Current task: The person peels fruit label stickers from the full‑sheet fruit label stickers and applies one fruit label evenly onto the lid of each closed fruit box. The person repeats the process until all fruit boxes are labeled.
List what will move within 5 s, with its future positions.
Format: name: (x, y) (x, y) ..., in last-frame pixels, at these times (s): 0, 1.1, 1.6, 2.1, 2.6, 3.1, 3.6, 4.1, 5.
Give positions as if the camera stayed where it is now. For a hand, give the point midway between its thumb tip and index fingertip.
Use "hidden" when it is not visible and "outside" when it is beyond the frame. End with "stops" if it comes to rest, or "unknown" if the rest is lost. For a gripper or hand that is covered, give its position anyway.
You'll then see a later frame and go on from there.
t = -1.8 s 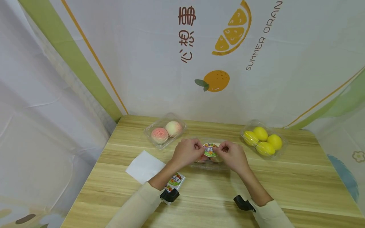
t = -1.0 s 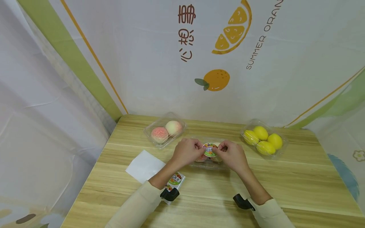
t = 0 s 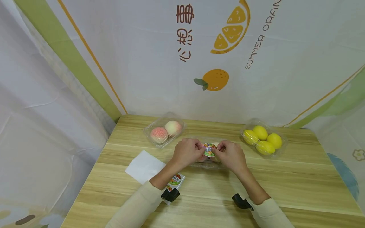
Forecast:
left hand: (199, 151) (200, 152) (200, 151) (199, 150) (201, 150) (201, 150) (194, 148) (187, 150) (185, 160)
right hand: (213, 151) (213, 151) (213, 151) (214, 151) (212, 151) (212, 151) (219, 150) (226, 149) (228, 164)

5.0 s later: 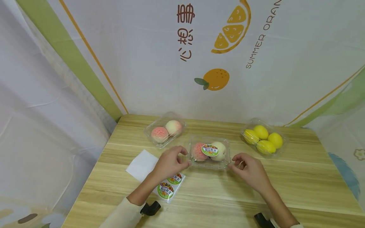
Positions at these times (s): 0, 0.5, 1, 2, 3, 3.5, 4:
oval fruit label sticker: (210, 150) (210, 150) (210, 149) (211, 143) (212, 136) (213, 133) (213, 130)
clear plastic box of two peaches: (209, 154) (209, 154) (210, 152) (211, 147) (212, 140) (212, 136) (213, 134)
left hand: (186, 160) (187, 161) (187, 160) (189, 154) (191, 146) (192, 142) (193, 139)
right hand: (228, 163) (227, 167) (227, 166) (227, 159) (228, 151) (228, 147) (228, 143)

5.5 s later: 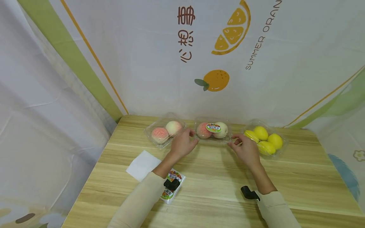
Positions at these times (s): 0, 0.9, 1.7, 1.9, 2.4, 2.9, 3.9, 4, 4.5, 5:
left hand: (193, 137) (192, 138) (157, 140) (150, 140) (146, 140) (147, 139) (148, 139) (148, 139) (145, 139) (144, 139)
right hand: (228, 141) (228, 141) (211, 139) (203, 137) (187, 131) (185, 126) (181, 126) (181, 126) (179, 129) (180, 131)

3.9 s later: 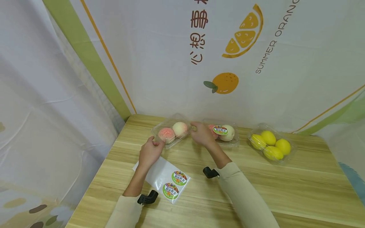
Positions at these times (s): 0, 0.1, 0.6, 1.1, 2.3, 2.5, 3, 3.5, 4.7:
clear plastic box of two peaches: (173, 132) (172, 132) (172, 134) (171, 135) (172, 141) (173, 142) (175, 146) (178, 149) (186, 158)
left hand: (156, 138) (155, 139) (153, 138) (151, 138) (150, 143) (151, 144) (153, 148) (156, 153) (163, 162)
right hand: (188, 127) (188, 127) (186, 130) (187, 132) (187, 147) (189, 149) (191, 153) (195, 157) (204, 167)

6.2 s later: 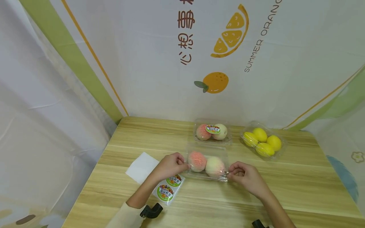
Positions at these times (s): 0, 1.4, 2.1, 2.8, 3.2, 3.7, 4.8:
clear plastic box of two peaches: (206, 163) (214, 163) stops
left hand: (184, 166) (192, 166) (191, 167) (191, 167) (191, 166) (191, 166) (181, 163)
right hand: (225, 174) (234, 174) stops

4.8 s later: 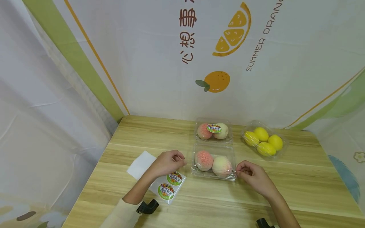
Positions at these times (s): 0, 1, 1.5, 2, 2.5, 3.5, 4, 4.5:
white sheet of fruit label stickers: (144, 168) (144, 168) (165, 177) (165, 177) (165, 177) (166, 178) (166, 178) (154, 186)
left hand: (182, 162) (169, 179) (167, 179) (167, 178) (167, 179) (167, 181) stops

